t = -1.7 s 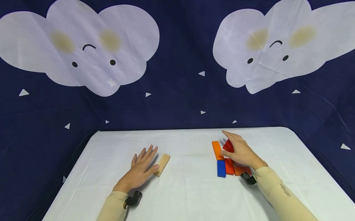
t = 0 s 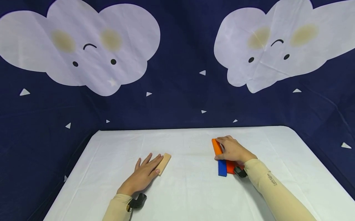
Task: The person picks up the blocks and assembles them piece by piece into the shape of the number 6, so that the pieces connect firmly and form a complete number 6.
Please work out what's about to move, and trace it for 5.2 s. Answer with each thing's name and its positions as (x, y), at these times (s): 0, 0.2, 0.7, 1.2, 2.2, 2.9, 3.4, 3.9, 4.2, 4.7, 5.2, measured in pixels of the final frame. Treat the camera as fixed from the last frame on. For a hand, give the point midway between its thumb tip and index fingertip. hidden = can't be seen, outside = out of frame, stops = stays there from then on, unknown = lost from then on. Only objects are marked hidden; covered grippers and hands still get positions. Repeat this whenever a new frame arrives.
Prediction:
long bright orange block: (217, 148) (217, 148) (213, 144) (205, 142) (188, 143) (180, 143) (176, 144) (173, 145) stops
right hand: (216, 149) (215, 148) (212, 145) (204, 142) (188, 143) (180, 145) (175, 147) (172, 149) (172, 150) (175, 146) (176, 146)

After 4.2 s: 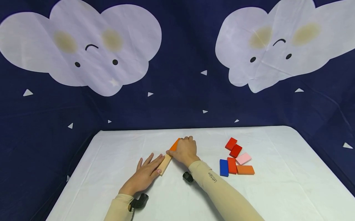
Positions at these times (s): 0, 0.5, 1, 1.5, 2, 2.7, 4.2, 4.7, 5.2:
right hand: (174, 150) (177, 146) (177, 146) (178, 147) (178, 146) (182, 146) (221, 166) stops

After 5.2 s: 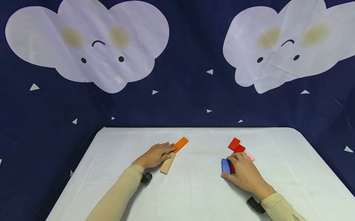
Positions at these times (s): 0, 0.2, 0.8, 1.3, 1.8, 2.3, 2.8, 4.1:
blue block: (226, 166) (224, 166) (211, 168) (200, 171) (189, 173) (179, 177) (171, 180) (165, 182)
right hand: (225, 168) (224, 168) (211, 169) (198, 172) (187, 175) (177, 179) (170, 182) (163, 183)

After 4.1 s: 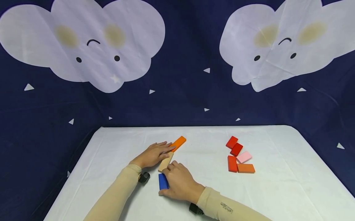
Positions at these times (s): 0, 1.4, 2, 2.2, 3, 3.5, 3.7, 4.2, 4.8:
right hand: (161, 183) (167, 175) (191, 158) (200, 155) (222, 154) (228, 159) (230, 161) (229, 163) (229, 166)

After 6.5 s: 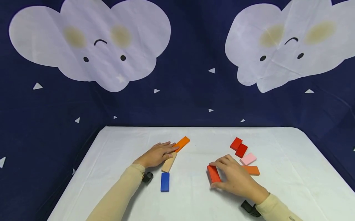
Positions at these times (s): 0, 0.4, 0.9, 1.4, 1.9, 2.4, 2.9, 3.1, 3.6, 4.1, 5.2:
red-orange block: (214, 175) (206, 178) (200, 183) (193, 188) (188, 194) (183, 197) (178, 201) (177, 202) (174, 205) (174, 205) (175, 199)
right hand: (211, 176) (204, 180) (197, 184) (190, 190) (184, 196) (179, 200) (175, 205) (173, 205) (171, 209) (170, 208) (175, 199)

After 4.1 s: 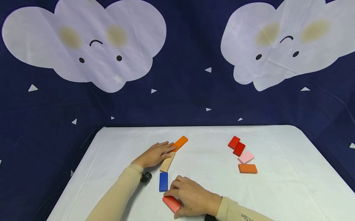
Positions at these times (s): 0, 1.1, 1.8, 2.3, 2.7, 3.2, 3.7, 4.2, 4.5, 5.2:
right hand: (169, 208) (173, 199) (193, 182) (212, 176) (225, 172) (240, 167) (247, 164) (249, 168) stops

